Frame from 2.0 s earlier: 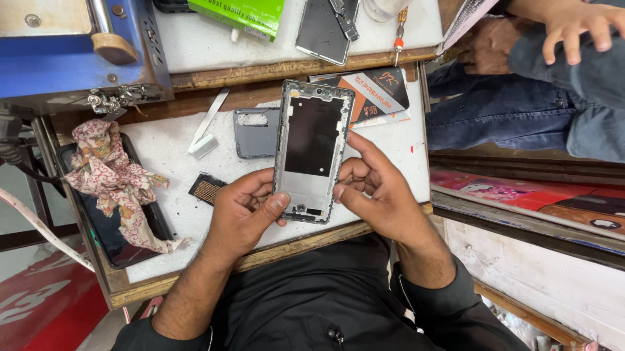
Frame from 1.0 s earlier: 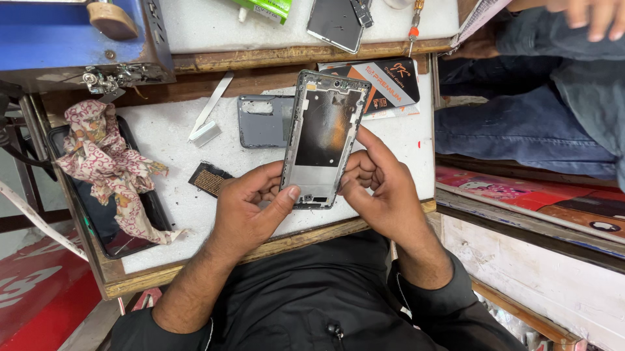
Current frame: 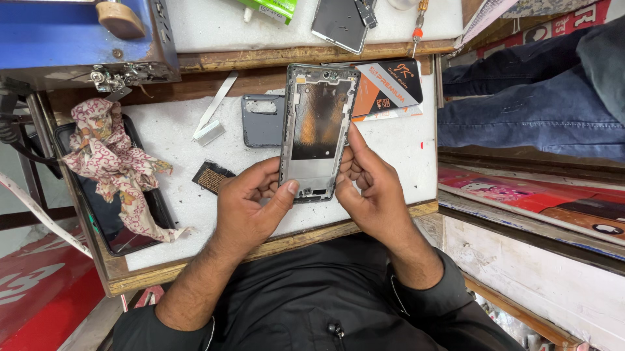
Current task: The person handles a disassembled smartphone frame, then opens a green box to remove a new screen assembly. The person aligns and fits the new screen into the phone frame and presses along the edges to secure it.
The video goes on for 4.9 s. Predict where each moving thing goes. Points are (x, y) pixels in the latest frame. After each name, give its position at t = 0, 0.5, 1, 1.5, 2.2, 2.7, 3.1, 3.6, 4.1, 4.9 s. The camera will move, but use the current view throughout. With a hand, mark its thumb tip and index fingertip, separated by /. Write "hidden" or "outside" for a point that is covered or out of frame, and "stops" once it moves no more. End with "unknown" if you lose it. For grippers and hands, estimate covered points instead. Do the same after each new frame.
disassembled smartphone frame: (318, 133) (307, 127) (300, 127) (301, 130) (326, 148) (290, 126) (309, 140) (305, 142) (302, 141) (313, 142)
left hand: (293, 185)/(292, 159) (286, 180)/(287, 156) (282, 179)/(284, 155) (280, 180)/(282, 157) (295, 195)/(297, 167) (273, 180)/(276, 156) (280, 191)/(286, 166) (278, 193)/(285, 168) (282, 190)/(285, 164) (291, 194)/(292, 166)
right hand: (342, 179)/(354, 126) (337, 191)/(347, 129) (349, 178)/(339, 192) (340, 187)/(334, 161) (375, 106)/(368, 97) (335, 205)/(328, 186) (341, 197)/(336, 188) (335, 196)/(332, 183) (333, 187)/(328, 174) (337, 157)/(314, 143)

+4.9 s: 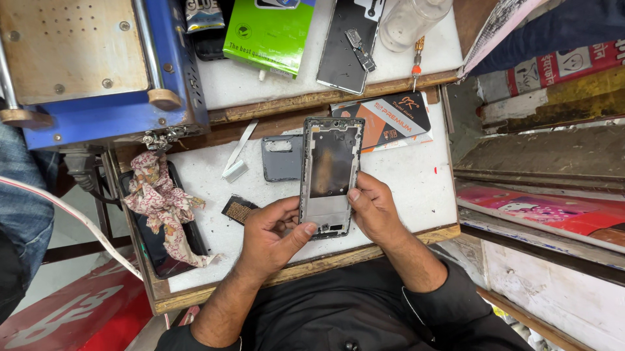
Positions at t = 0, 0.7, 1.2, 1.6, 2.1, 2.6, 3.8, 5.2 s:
disassembled smartphone frame: (330, 177) (352, 232) (354, 233) (363, 239) (358, 245) (357, 246) (355, 247) (351, 229)
left hand: (311, 226)/(311, 200) (311, 198)/(307, 183) (309, 199)/(301, 197) (307, 197)/(287, 196) (324, 212)/(310, 204) (319, 212)/(313, 204) (316, 204)/(317, 190) (316, 208)/(308, 197)
right hand: (353, 190)/(332, 178) (355, 247)/(324, 220) (357, 248)/(328, 228) (376, 257)/(338, 228) (366, 263)/(332, 239) (365, 261)/(334, 240) (365, 259)/(334, 235) (354, 238)/(331, 225)

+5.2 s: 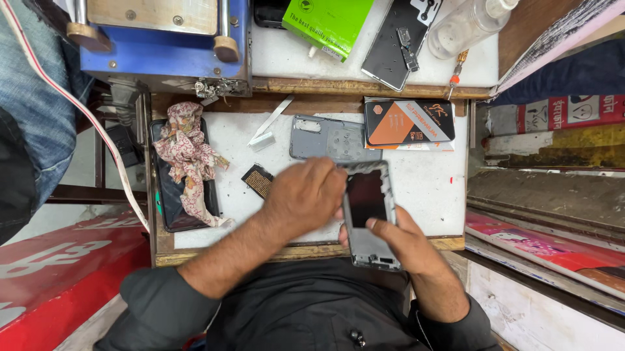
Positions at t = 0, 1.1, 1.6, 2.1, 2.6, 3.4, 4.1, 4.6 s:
disassembled smartphone frame: (371, 214) (357, 207) (354, 208) (352, 211) (373, 218) (401, 253) (390, 259) (386, 255)
floral cloth rag: (187, 156) (224, 138) (289, 164) (339, 164) (211, 124) (203, 132) stops
left hand: (341, 188)/(336, 175) (208, 158)/(210, 131) (292, 172)/(311, 147) (317, 171)/(322, 149) (210, 136)/(207, 108) (258, 172)/(249, 140) (333, 226)/(338, 201) (337, 220)/(341, 195)
right hand: (371, 224)/(348, 209) (360, 209)/(336, 193) (357, 215)/(329, 198) (353, 215)/(328, 205) (386, 227)/(344, 207) (422, 269)/(364, 240) (411, 270)/(353, 256) (403, 261)/(348, 244)

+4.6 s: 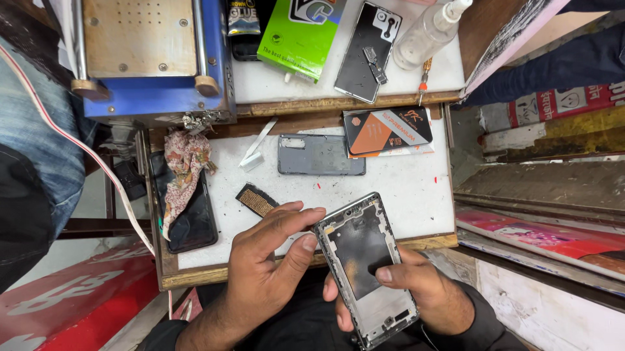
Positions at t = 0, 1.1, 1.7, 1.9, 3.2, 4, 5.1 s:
disassembled smartphone frame: (365, 269) (351, 243) (351, 245) (352, 241) (302, 191) (325, 198) (307, 206)
left hand: (315, 239)/(318, 214) (312, 202)/(322, 189) (310, 207)/(321, 187) (311, 207)/(321, 185) (282, 191)/(271, 173) (316, 228)/(319, 216) (304, 236)/(307, 227)
right hand: (380, 273)/(333, 260) (356, 255)/(320, 241) (355, 255)/(322, 243) (356, 250)/(324, 233) (317, 201)/(301, 188) (340, 231)/(331, 181) (336, 263)/(343, 265)

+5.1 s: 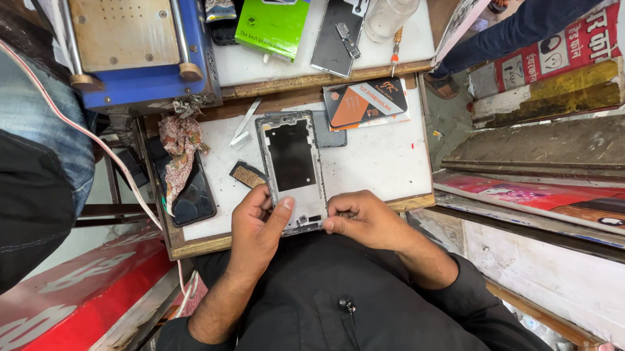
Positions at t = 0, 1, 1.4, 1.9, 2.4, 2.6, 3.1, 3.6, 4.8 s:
disassembled smartphone frame: (292, 174) (281, 160) (318, 164) (330, 162) (311, 164) (307, 163) (284, 167) stops
green screen box: (273, 21) (273, 21) (273, 21) (273, 21) (273, 21) (273, 21) outside (286, 165) (315, 153)
left hand: (289, 200)/(293, 192) (269, 190)/(266, 183) (298, 178)/(302, 167) (317, 188)/(317, 169) (227, 158)/(221, 134) (269, 121)/(249, 82) (289, 46)/(269, 7) (209, 173)/(247, 169) (259, 191)/(244, 135)
right hand: (323, 225)/(331, 227) (319, 198)/(314, 193) (362, 163)/(342, 154) (374, 154)/(365, 145) (344, 175)/(350, 134) (327, 183)/(336, 139) (353, 167)/(356, 144) (359, 145)/(346, 128) (376, 132)/(374, 111)

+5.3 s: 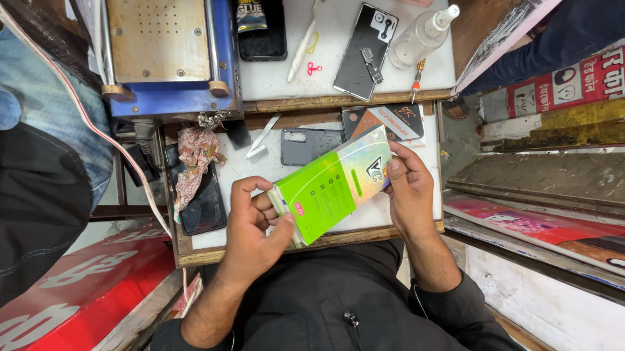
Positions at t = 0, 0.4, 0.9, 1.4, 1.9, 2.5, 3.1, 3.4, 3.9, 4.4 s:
green screen box: (334, 184) (350, 181) (381, 183) (376, 186) (379, 181) (359, 181) stops
left hand: (288, 215)/(272, 185) (284, 210)/(286, 204) (315, 216)/(321, 211) (311, 214)/(315, 212) (320, 216)/(324, 215) (342, 229)/(339, 221) (332, 215)/(330, 211) (321, 213)/(309, 203) (325, 221)/(336, 216) (344, 237)/(353, 224)
right hand: (394, 162)/(387, 145) (424, 171)/(402, 131) (453, 184)/(435, 115) (437, 198)/(432, 131) (454, 175)/(434, 116) (419, 137)/(348, 123) (420, 138)/(350, 124) (412, 136)/(349, 125) (412, 139)/(353, 126) (415, 140)/(358, 125)

